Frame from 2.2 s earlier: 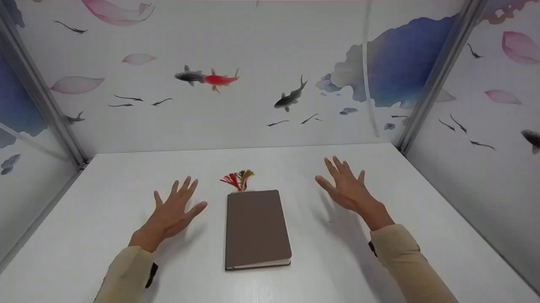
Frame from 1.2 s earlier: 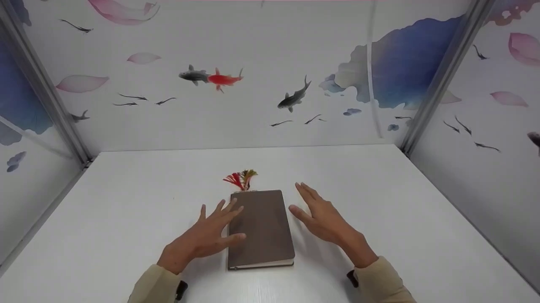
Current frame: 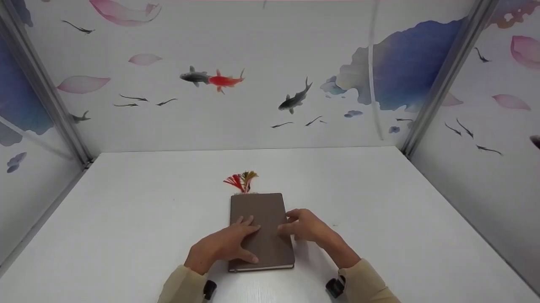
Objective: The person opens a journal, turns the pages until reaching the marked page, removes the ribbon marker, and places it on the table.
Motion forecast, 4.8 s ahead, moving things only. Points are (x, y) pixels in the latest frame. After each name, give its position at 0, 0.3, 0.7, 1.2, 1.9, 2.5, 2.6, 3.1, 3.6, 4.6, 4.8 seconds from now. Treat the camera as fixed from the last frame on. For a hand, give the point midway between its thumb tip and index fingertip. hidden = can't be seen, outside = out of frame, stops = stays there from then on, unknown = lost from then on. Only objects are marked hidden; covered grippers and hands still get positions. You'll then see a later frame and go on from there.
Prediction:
brown journal: (261, 231) (260, 231) (260, 230) (259, 230) (258, 229) (236, 227) (233, 228) (231, 231) stops
left hand: (264, 243) (264, 242) (268, 223) (268, 210) (243, 197) (203, 212) (199, 217) (204, 236) (233, 237) (242, 235) (242, 236)
right hand: (285, 222) (287, 219) (282, 206) (276, 199) (265, 224) (268, 243) (268, 245) unknown

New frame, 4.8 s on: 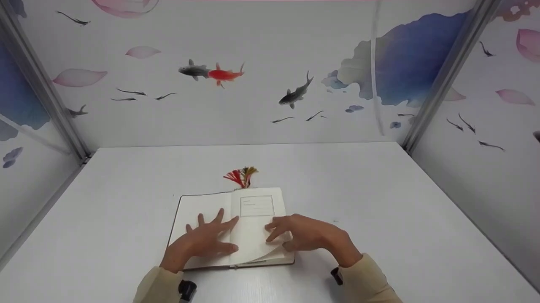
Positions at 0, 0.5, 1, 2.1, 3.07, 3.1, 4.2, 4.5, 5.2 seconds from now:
right hand: (281, 243) (283, 207) (284, 205) (244, 209) (232, 239) (232, 240) (265, 248) unknown

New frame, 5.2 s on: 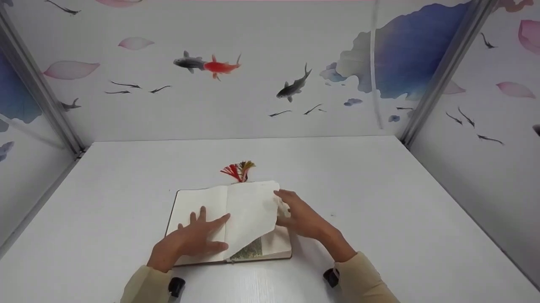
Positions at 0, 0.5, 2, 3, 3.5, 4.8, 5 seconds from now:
yellow bookmark with pink tassel: (248, 248) (248, 248) (248, 248) (248, 248) (248, 248) (249, 221) (251, 216)
right hand: (277, 206) (281, 197) (230, 240) (236, 230) (256, 214) (261, 224) (264, 218)

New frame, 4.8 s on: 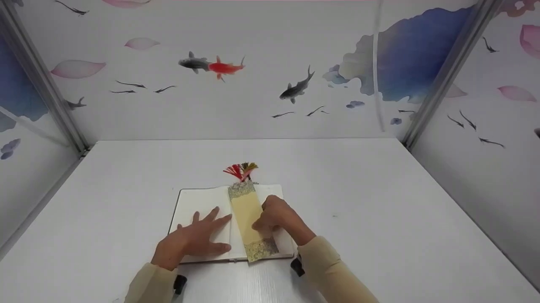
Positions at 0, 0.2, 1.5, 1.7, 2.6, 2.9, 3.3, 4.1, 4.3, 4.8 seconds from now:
yellow bookmark with pink tassel: (251, 221) (254, 215) (300, 179) (312, 177) (323, 191) stops
right hand: (263, 223) (266, 217) (314, 175) (325, 174) (335, 191) (330, 187) (302, 184) (263, 232) (263, 239) (267, 241)

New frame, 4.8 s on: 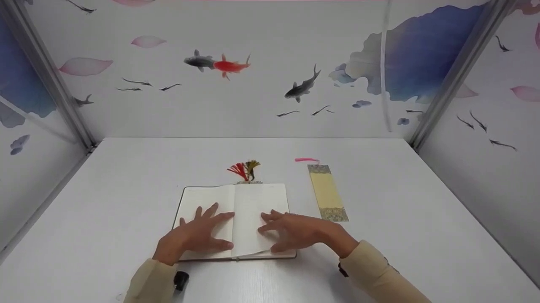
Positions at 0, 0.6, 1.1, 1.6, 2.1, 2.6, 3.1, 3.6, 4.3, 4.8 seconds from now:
right hand: (270, 241) (280, 204) (288, 196) (278, 192) (246, 200) (237, 221) (235, 226) (236, 227) (255, 204) (260, 215)

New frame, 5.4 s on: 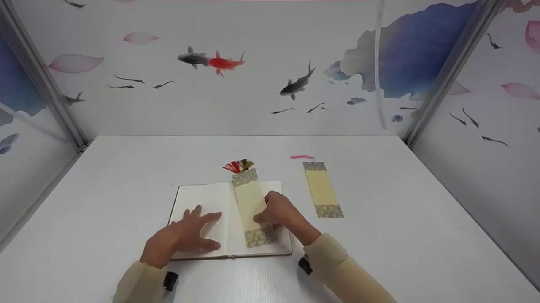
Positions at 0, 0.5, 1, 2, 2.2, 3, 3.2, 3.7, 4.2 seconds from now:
cream bookmark with olive tassel: (253, 207) (269, 193) (299, 165) (342, 173) (343, 182) (348, 187) stops
right hand: (264, 213) (280, 189) (315, 167) (355, 175) (357, 184) (362, 194) (361, 198) (337, 179) (297, 213)

